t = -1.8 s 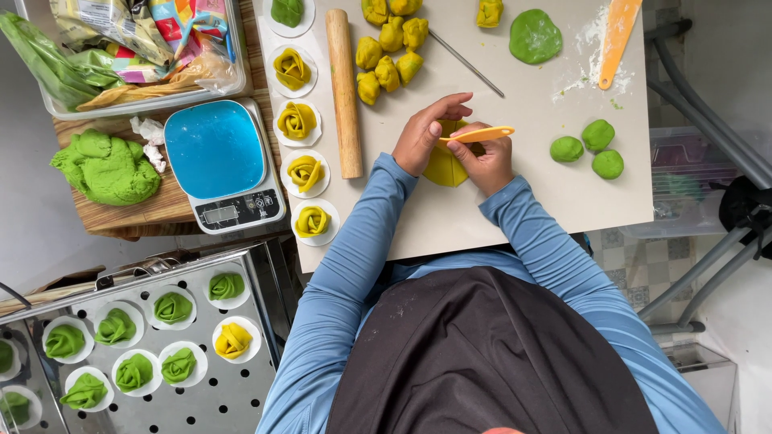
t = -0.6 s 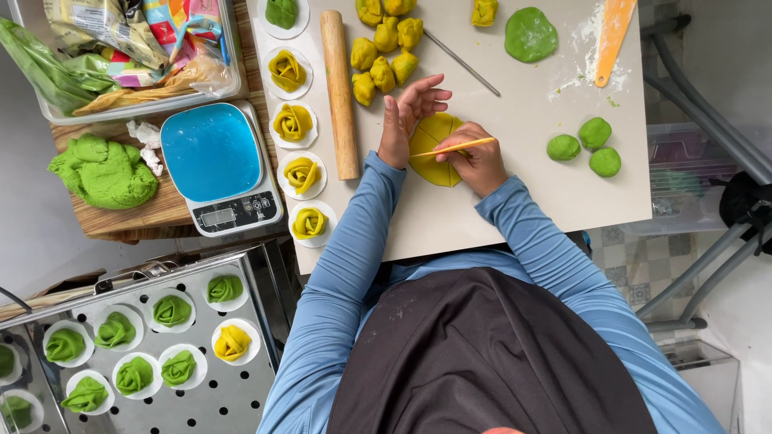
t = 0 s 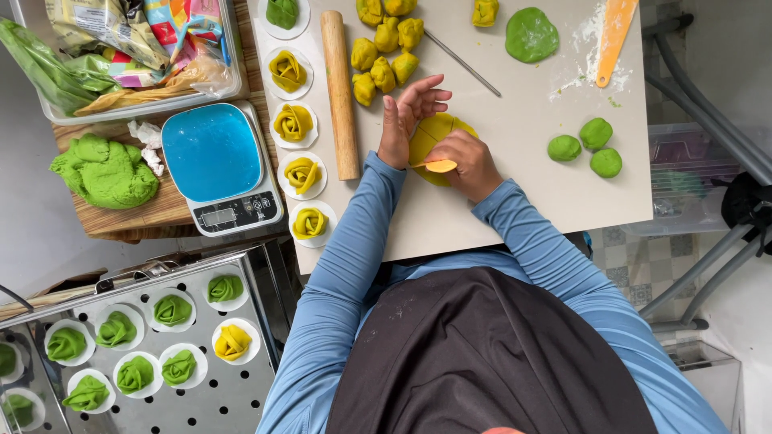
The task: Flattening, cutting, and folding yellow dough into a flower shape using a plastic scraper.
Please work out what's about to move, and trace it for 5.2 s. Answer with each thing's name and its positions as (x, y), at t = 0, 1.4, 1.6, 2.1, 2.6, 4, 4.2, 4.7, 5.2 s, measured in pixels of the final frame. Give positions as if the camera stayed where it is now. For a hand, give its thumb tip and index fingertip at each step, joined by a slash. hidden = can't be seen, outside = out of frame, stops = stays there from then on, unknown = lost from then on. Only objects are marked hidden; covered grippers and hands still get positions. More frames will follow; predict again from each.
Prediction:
small orange plastic scraper: (437, 166) (424, 203) (465, 173) (512, 120) (489, 119) (484, 113) (484, 113) (495, 104) (498, 100)
left hand: (384, 100)/(441, 80) (368, 92)/(430, 73) (370, 92)/(431, 73) (371, 93)/(432, 74) (374, 94)/(433, 75) (377, 93)/(434, 75) (385, 94)/(435, 75) (438, 118)/(440, 91) (417, 144)/(410, 127)
right hand: (433, 154)/(428, 160) (418, 196)/(416, 188) (453, 176)/(452, 169) (505, 144)/(510, 137) (493, 138)/(498, 132) (492, 131)/(495, 118) (492, 131)/(493, 120) (503, 131)/(498, 129) (506, 134)/(496, 133)

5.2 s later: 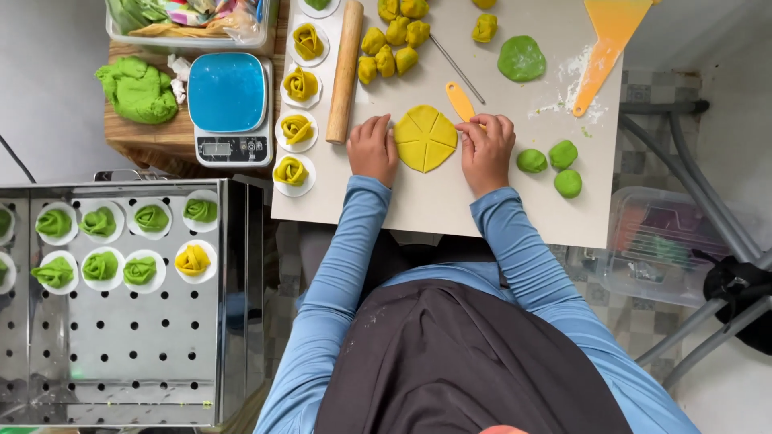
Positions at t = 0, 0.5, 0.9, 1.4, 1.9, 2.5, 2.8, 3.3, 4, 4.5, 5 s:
small orange plastic scraper: (463, 107) (470, 130) (465, 132) (465, 123) (440, 96) stops
left hand: (391, 133)/(388, 118) (407, 136)/(400, 120) (410, 137)/(399, 122) (421, 124)/(419, 114) (417, 123)/(417, 114) (416, 120)/(415, 118) (417, 122)/(414, 117) (415, 123)/(413, 122) (414, 124)/(410, 124) (410, 124)/(409, 113) (410, 123)/(407, 122)
right hand: (466, 135)/(459, 133) (467, 138)/(460, 138) (463, 140)/(457, 140) (458, 142)/(455, 137) (424, 118)/(419, 109) (424, 119)/(425, 116) (422, 116)/(426, 123) stops

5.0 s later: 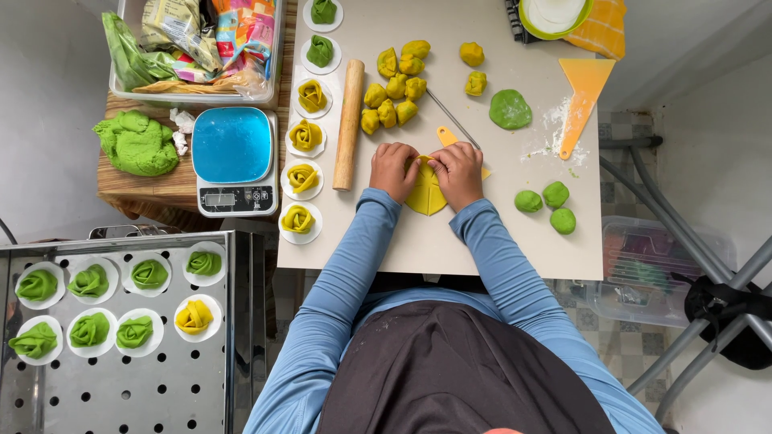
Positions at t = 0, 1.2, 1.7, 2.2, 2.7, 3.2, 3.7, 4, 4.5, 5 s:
left hand: (419, 160)/(416, 159) (420, 161)/(417, 160) (421, 166)/(421, 157) (417, 166)/(416, 143) (419, 168)/(415, 165) (416, 170)/(416, 163) (415, 171)/(413, 168) (413, 175)/(410, 172) (413, 182)/(408, 180) (417, 184)/(410, 183)
right hand: (429, 159)/(431, 161) (429, 158)/(433, 159) (430, 157)/(432, 158) (428, 159)/(430, 156) (427, 161)/(428, 159) (424, 166)/(426, 164) (423, 170)/(422, 162) stops

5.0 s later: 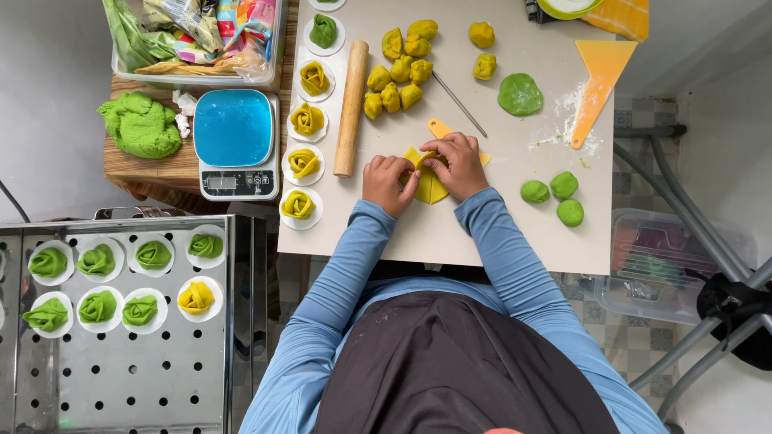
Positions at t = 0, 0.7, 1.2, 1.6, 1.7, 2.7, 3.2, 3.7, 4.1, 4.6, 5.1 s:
right hand: (423, 159)/(424, 152) (425, 157)/(425, 151) (424, 158)/(426, 156) (422, 160)/(425, 156) (422, 160)/(425, 156) (424, 160)/(427, 158) (432, 163)/(437, 163) (435, 166)/(440, 165) (434, 165)/(441, 165) (438, 163)/(441, 168) (436, 164)/(444, 170)

